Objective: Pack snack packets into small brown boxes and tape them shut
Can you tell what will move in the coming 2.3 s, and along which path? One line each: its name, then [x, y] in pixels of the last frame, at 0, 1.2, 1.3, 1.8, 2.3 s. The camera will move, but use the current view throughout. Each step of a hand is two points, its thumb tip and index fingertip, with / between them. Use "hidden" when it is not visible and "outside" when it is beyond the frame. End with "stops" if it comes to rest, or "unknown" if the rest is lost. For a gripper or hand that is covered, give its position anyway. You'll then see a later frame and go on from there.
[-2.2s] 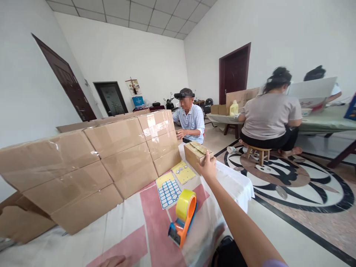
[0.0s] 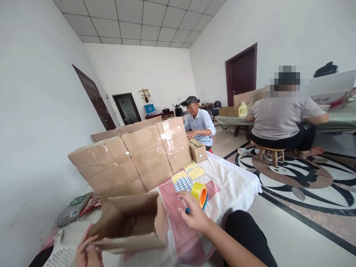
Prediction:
right hand: [180, 211]/[176, 198] [163, 232]/[165, 202] stops

